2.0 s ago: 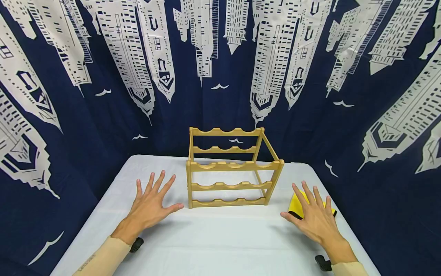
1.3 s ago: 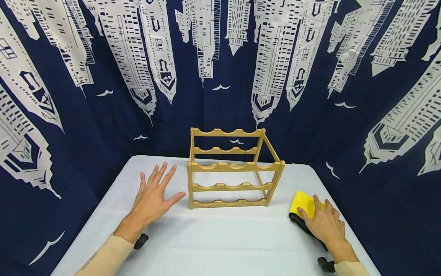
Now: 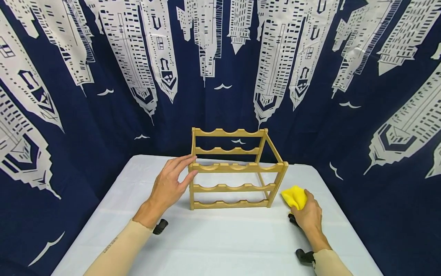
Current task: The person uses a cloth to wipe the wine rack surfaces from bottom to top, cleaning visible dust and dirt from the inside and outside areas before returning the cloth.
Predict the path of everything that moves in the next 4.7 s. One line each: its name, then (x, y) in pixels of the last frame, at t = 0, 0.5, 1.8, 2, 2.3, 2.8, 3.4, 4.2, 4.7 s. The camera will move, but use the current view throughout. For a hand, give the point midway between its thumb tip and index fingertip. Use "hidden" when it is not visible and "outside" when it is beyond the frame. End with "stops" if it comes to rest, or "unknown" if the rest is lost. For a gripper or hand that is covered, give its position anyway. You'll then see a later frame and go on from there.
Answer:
yellow cloth with black edge: (296, 201) (298, 192) (267, 198) (260, 200) (249, 202) (223, 211) (205, 214) (201, 216) (207, 217)
right hand: (305, 198) (306, 189) (277, 193) (268, 195) (252, 197) (224, 205) (205, 202) (200, 206) (206, 210)

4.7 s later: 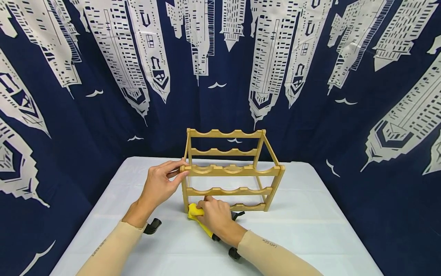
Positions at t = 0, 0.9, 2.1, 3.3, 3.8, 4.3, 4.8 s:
yellow cloth with black edge: (203, 219) (221, 218) (259, 220) (251, 219) (235, 219) (213, 208) (199, 199)
right hand: (202, 212) (221, 210) (261, 210) (251, 209) (234, 208) (213, 196) (205, 183)

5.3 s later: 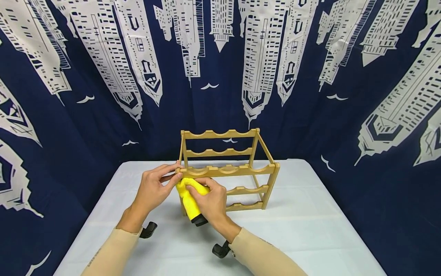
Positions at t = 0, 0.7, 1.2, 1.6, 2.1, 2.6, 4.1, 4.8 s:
yellow cloth with black edge: (192, 199) (190, 200) (191, 203) (195, 200) (200, 198) (212, 197) (253, 198) (262, 195)
right hand: (195, 184) (192, 185) (190, 192) (195, 195) (201, 194) (213, 189) (254, 192) (263, 190)

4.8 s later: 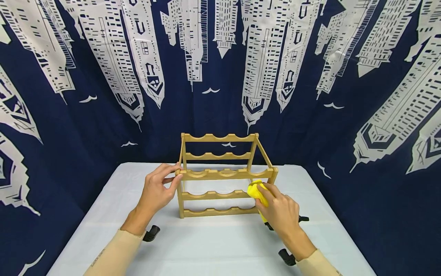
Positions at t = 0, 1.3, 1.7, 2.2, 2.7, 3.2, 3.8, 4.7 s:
yellow cloth with black edge: (260, 199) (188, 201) (190, 200) (203, 199) (234, 199) (261, 198) (262, 199) (232, 193)
right hand: (262, 193) (191, 204) (192, 202) (207, 200) (238, 199) (265, 198) (262, 198) (235, 193)

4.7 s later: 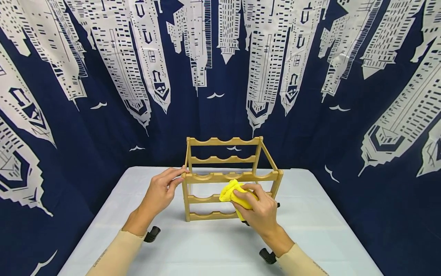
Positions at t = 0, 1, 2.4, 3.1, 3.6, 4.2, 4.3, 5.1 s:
yellow cloth with black edge: (236, 195) (197, 185) (233, 184) (264, 184) (257, 181) (197, 187) (194, 186) (209, 185)
right hand: (239, 195) (195, 179) (236, 180) (268, 177) (259, 176) (199, 187) (195, 187) (210, 184)

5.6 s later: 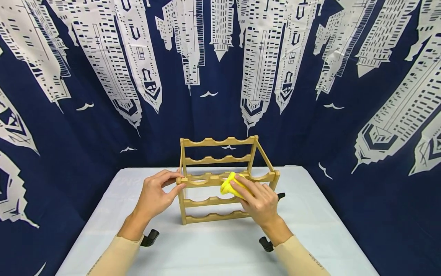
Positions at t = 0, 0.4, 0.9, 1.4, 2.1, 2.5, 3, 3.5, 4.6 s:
yellow cloth with black edge: (234, 186) (259, 183) (295, 183) (272, 184) (233, 181) (226, 180) (219, 183) (217, 185) (219, 187)
right hand: (237, 184) (262, 182) (297, 177) (275, 177) (236, 180) (229, 180) (221, 182) (218, 182) (221, 187)

